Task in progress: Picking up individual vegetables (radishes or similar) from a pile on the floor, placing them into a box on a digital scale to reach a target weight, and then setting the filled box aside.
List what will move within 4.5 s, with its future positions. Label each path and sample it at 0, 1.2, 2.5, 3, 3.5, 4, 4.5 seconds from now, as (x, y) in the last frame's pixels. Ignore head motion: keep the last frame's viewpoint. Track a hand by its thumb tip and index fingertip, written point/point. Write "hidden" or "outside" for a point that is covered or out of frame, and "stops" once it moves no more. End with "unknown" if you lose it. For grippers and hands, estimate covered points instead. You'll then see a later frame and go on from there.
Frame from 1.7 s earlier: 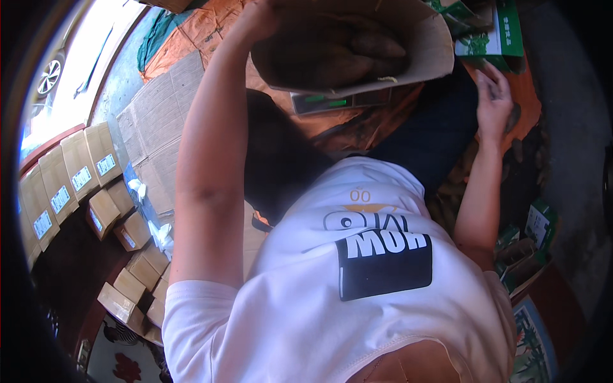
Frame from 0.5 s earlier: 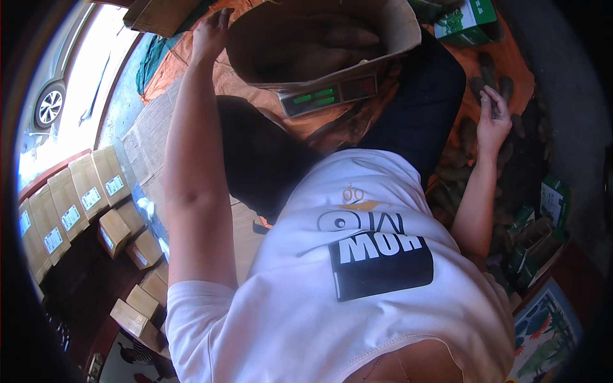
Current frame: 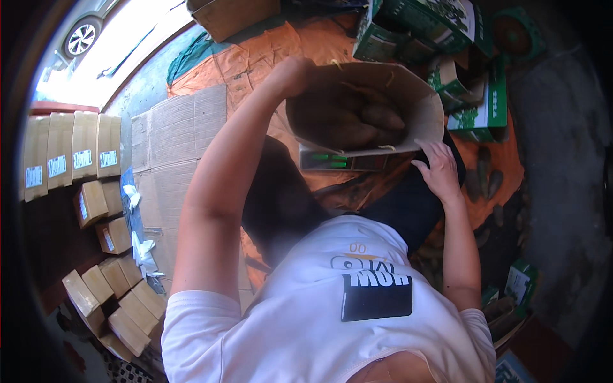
green and white carton filled with radishes: (364, 108) (206, 155) (169, 271) stops
green and white carton with yellow handles: (484, 107) (484, 107) (484, 107) (484, 107) (482, 105) (492, 152) (541, 139)
left hand: (305, 75)/(312, 66) (148, 193)/(147, 178) (200, 86)/(198, 68) (302, 57)/(304, 38) (310, 59)/(314, 43) (308, 60)/(310, 44) (297, 55)/(299, 40)
right hand: (419, 161)/(421, 145) (249, 154)/(252, 153) (434, 135)/(432, 129) (485, 139)/(500, 142) (478, 127)/(482, 135) (519, 177)/(518, 178) (586, 176)/(588, 173)

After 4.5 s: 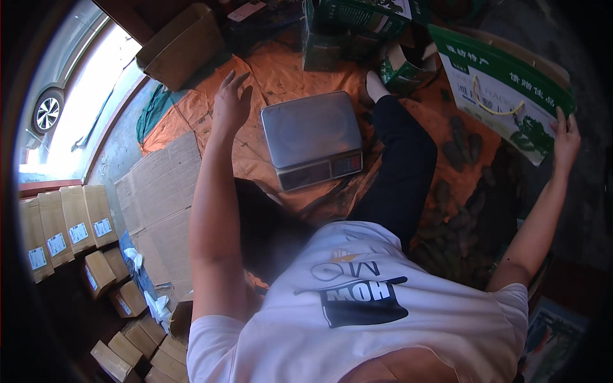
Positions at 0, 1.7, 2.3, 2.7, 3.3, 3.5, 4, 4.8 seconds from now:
green and white carton with yellow handles: (503, 91) (325, 117) (333, 113) (332, 109) (330, 109) (330, 109) (314, 117) (314, 121)
muddy brownish radish: hidden hidden hidden hidden hidden (447, 186) (349, 93) hidden
left hand: (248, 87)/(246, 72) (292, 127)/(290, 113) (287, 133)/(286, 125) (282, 142)/(282, 133) (289, 149)/(295, 137) (298, 136)/(304, 110) (269, 110)/(262, 89) (271, 110)/(268, 92)
right hand: (560, 110)/(561, 106) (450, 191)/(449, 190) (401, 212)/(407, 206) (407, 174)/(416, 170) (416, 191)/(424, 186) (444, 175)/(450, 173) (373, 110)/(357, 88) (294, 149)/(289, 141)

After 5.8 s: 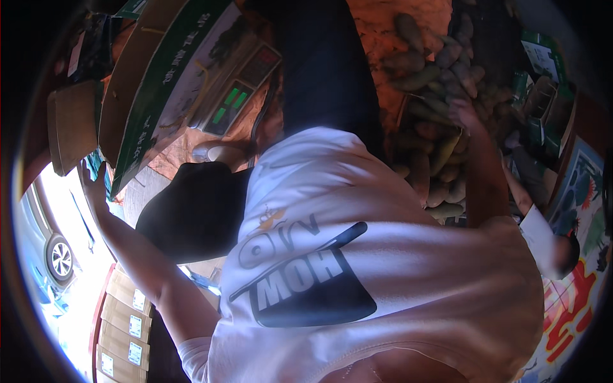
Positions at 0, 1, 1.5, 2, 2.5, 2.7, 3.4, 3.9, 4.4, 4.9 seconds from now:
green and white carton with yellow handles: (172, 86) (172, 86) (172, 86) (172, 83) (174, 71) (178, 66) (170, 77) stops
left hand: (98, 162)/(84, 158) (89, 146)/(80, 140) (115, 120)/(96, 106) (130, 135)/(111, 105) (118, 133)/(111, 106) (114, 131)/(109, 105) (79, 182)/(70, 161) (103, 198)/(98, 192) (117, 210)/(111, 203) (115, 204)/(110, 199)
right hand: (452, 105)/(450, 101) (447, 117)/(463, 115) unknown

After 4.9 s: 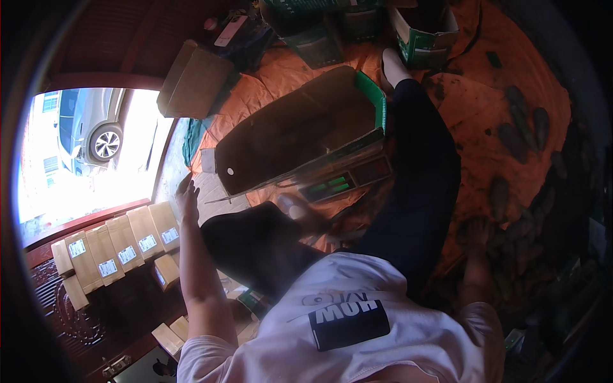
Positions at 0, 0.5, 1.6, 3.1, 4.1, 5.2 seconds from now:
green and white carton with yellow handles: (299, 134) (299, 134) (328, 140) (296, 135) (296, 135) (328, 129)
long green radish: hidden hidden hidden (484, 235) (484, 238) (511, 105)
left hand: (193, 181)/(191, 172) (187, 164)/(185, 156) (259, 160)/(246, 124) (175, 143)/(182, 135) (188, 180)/(186, 171) (260, 146)/(246, 110)
right hand: (465, 228)/(471, 216) (479, 220)/(489, 219) (355, 139)/(345, 115) (422, 274)/(425, 266) (479, 230)/(477, 234) (526, 160)/(539, 114)

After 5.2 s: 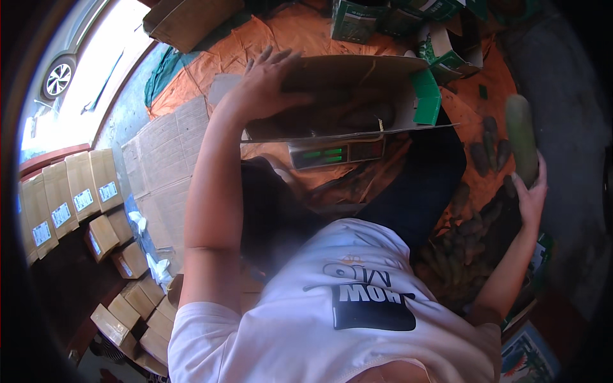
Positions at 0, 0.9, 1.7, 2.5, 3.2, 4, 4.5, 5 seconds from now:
green and white carton with yellow handles: (337, 99) (351, 112) (346, 104) (345, 111) (343, 118) (334, 104) stops
long green radish: (521, 139) (351, 122) stops
tapered green radish: hidden hidden hidden hidden hidden (454, 268) (454, 268) (456, 253)
left hand: (301, 92)/(297, 49) (304, 137)/(310, 71) (299, 131)/(310, 69) unknown
right hand: (516, 174)/(531, 149) (391, 113)/(365, 89) (495, 117)/(487, 104) (391, 111)/(374, 101) (388, 109)/(370, 93) (402, 250)/(400, 250) (434, 271)/(442, 268) (445, 265)/(450, 254)

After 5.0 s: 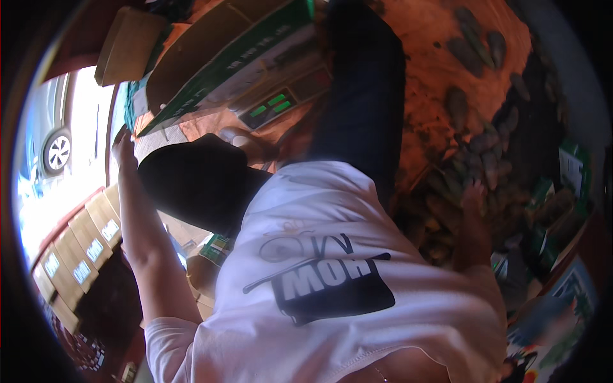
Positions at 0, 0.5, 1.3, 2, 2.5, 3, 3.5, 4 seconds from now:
tapered green radish: (475, 177) (474, 169) outside hidden hidden hidden hidden hidden
left hand: (128, 130)/(126, 124) (130, 130)/(126, 123) (164, 63)/(162, 53) (165, 69)/(170, 62) (161, 67)/(162, 57) (112, 99)/(112, 101) (123, 125)/(126, 121) (129, 117)/(125, 111)

